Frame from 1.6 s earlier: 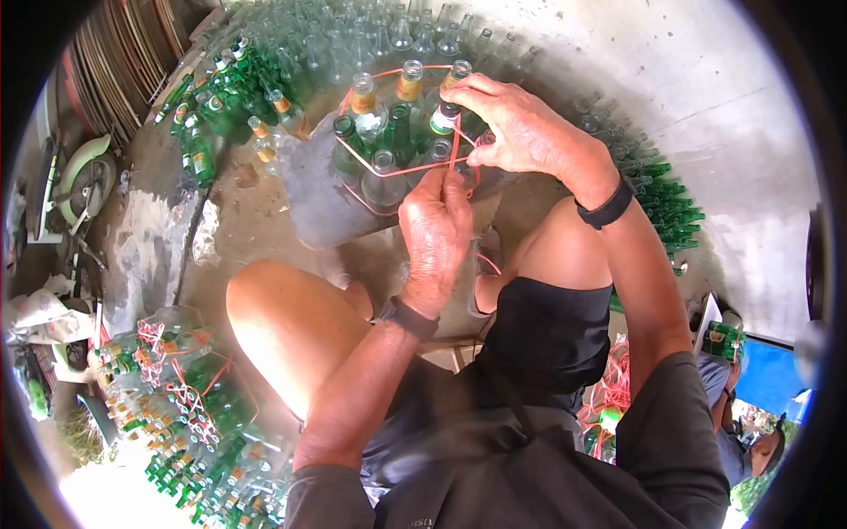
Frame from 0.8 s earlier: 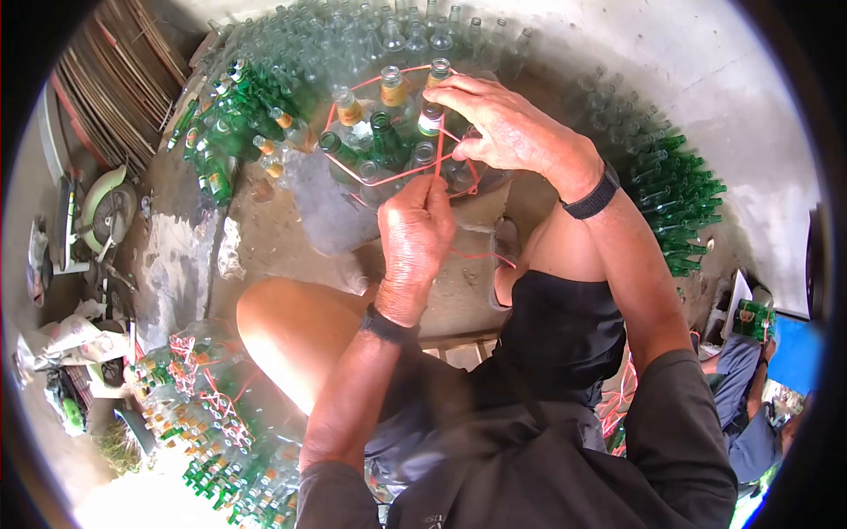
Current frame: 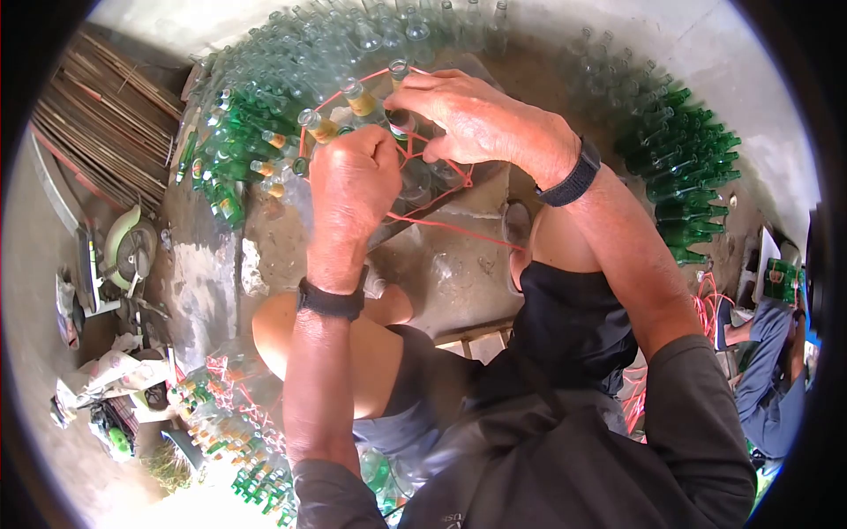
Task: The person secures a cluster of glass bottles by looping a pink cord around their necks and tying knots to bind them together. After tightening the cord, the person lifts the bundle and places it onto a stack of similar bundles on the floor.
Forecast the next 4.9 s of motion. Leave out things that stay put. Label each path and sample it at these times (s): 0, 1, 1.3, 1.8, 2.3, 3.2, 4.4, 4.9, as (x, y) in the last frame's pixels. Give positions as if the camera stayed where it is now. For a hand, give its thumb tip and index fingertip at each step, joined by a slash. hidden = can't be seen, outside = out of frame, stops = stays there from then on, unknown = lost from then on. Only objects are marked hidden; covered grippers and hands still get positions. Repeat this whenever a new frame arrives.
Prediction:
pink cord: (410, 148) (407, 155) (407, 156) (407, 161) (404, 165) (403, 167) (380, 184) (371, 190)
left hand: (384, 143)/(387, 151) (368, 157)/(368, 159) (367, 170)/(363, 176) (377, 168)/(376, 164) (370, 186)/(375, 180) (381, 193)/(384, 181) (380, 190)/(391, 195) (377, 183)/(400, 203)
right hand: (434, 151)/(395, 108) (418, 154)/(397, 117) (411, 152)/(393, 114) (410, 140)/(400, 119) (412, 137)/(397, 114) (423, 155)/(393, 109) (402, 160)/(379, 169) (391, 174)/(385, 185)

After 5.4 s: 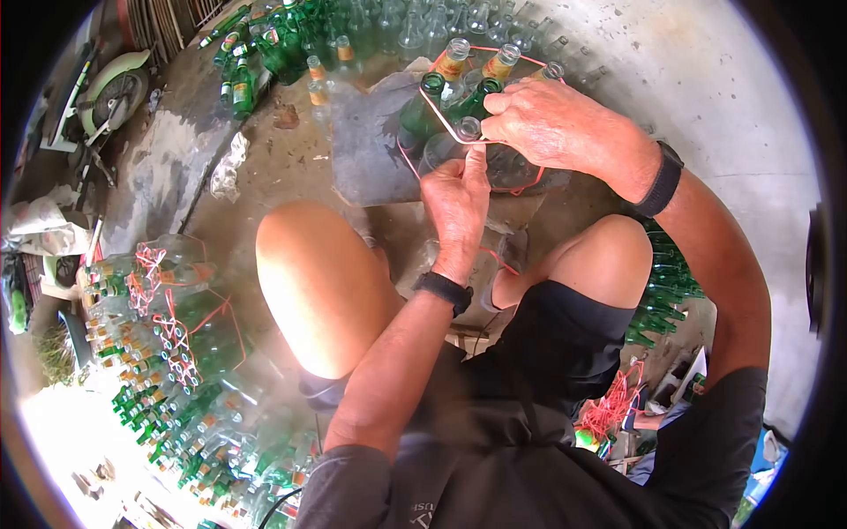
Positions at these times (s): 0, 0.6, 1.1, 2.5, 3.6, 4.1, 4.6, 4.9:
pink cord: (479, 143) (490, 137) (486, 137) (499, 139) (504, 137) (502, 135) (498, 141) (500, 132)
left hand: (478, 146)/(479, 177) (485, 144)/(489, 178) (483, 144)/(488, 176) (497, 147)/(503, 168) (500, 142)/(510, 156) (502, 143)/(511, 149) (494, 177)/(501, 198) (487, 135)/(497, 157)
right hand: (509, 136)/(515, 135) (521, 120)/(521, 115) (517, 117)/(517, 107) (505, 112)/(519, 105) (513, 108)/(522, 95) (518, 91)/(517, 86) (500, 105)/(513, 99) (504, 103)/(515, 99)

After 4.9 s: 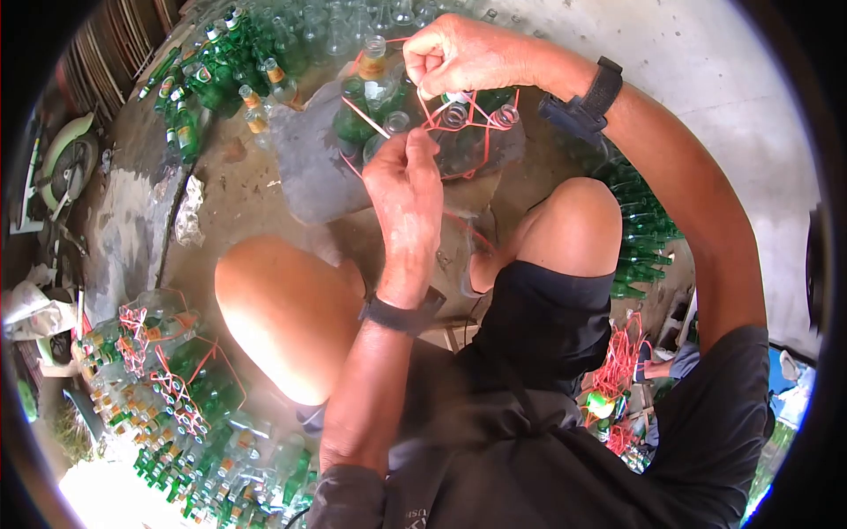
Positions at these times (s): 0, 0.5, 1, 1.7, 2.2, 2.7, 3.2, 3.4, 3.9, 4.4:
left hand: (417, 128)/(434, 147) (436, 142)/(439, 152) (436, 145)/(439, 152) (439, 148)/(444, 152) (444, 150)/(452, 153) (442, 164)/(455, 170) (422, 155)/(438, 163) (423, 158)/(439, 162) (426, 157)/(435, 164) (422, 155)/(434, 156)
right hand: (428, 91)/(439, 85) (425, 78)/(423, 71) (412, 68)/(407, 65) (415, 60)/(412, 66) (400, 66)/(399, 72) (407, 71)/(401, 80) (486, 69)/(479, 64) (569, 113)/(567, 108) (555, 208)/(548, 191) (470, 256)/(465, 224)

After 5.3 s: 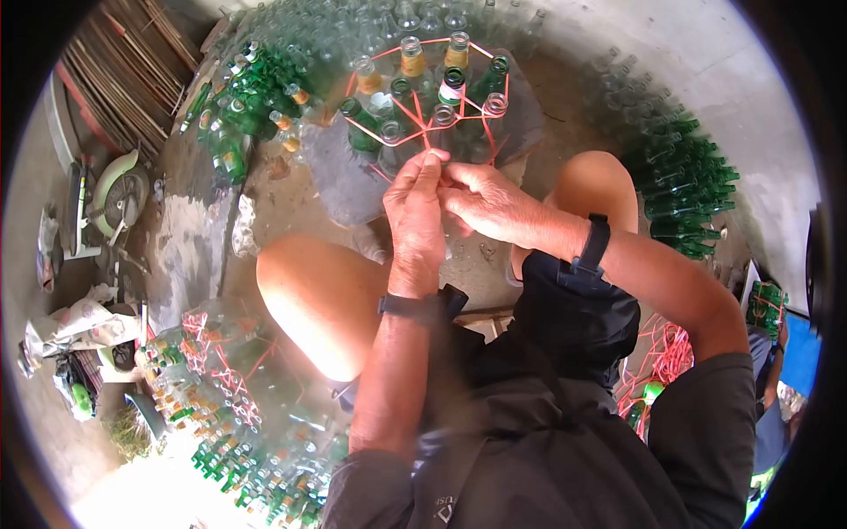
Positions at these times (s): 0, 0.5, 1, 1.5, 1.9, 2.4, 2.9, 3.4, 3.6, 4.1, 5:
pink cord: (425, 132) (427, 132) (424, 128) (427, 127) (441, 126) (473, 115) (470, 121) (504, 126) (519, 128) (543, 133) (427, 132)
left hand: (430, 156)/(446, 155) (416, 136)/(438, 135) (421, 135)/(437, 136) (426, 132)/(435, 137) (423, 132)/(427, 137) (421, 131)/(424, 137) (421, 128)/(423, 135) (418, 129)/(422, 135) (421, 128)/(422, 134) (417, 129)/(422, 134) (426, 138)/(436, 143)
right hand: (436, 198)/(433, 200) (451, 195)/(453, 199) (454, 208)/(456, 210) (520, 165)/(521, 168) (537, 154)/(538, 153) (603, 239)/(608, 249) (593, 307)/(593, 320) (689, 238)/(693, 252) (708, 229)/(718, 243) (777, 202)/(778, 218) (691, 178)/(690, 153)

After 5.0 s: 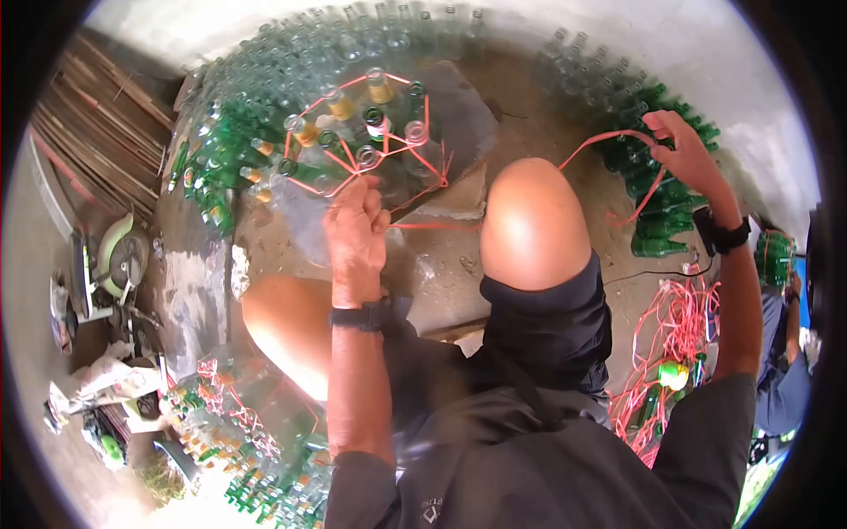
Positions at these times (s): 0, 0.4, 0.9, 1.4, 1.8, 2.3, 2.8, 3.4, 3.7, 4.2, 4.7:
pink cord: (360, 172) (355, 173) (348, 173) (346, 174) (344, 173) (346, 174) (345, 174) (347, 176) (345, 184) stops
left hand: (361, 178)/(372, 180) (355, 179)/(370, 183) (351, 188)/(365, 191) (324, 188)/(327, 191) (312, 166)/(315, 172) (310, 180)/(312, 179) (309, 190)/(309, 190) (316, 189)/(317, 190) (315, 182)/(318, 185) (317, 180)/(329, 195) (321, 168)/(327, 191)
right hand: (654, 148)/(649, 121) (510, 140)/(495, 121) (380, 181)/(361, 165) (366, 167)/(362, 164) (369, 163)/(356, 165) (372, 164)/(356, 164) (368, 162)/(357, 168) (339, 155)/(333, 156) (322, 164)/(316, 169) (323, 169)/(323, 180) (321, 163)/(315, 164)

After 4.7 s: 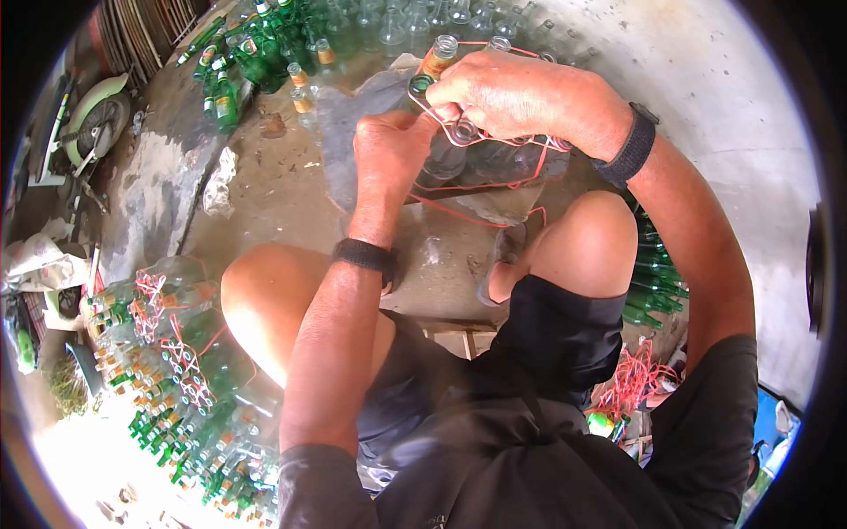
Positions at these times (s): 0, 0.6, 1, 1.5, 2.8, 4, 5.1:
pink cord: (463, 144) (483, 136) stops
left hand: (445, 112)/(427, 137) (448, 118)/(428, 135) (448, 115)/(433, 129) (423, 121)/(408, 127) (444, 120)/(444, 117) (441, 117)/(447, 122) (429, 122)/(431, 126)
right hand: (469, 109)/(465, 106) (462, 107)/(479, 96) (476, 97)/(493, 85) (458, 99)/(485, 85) (495, 79)/(513, 75) (487, 65)/(493, 73) (484, 65)/(491, 72)

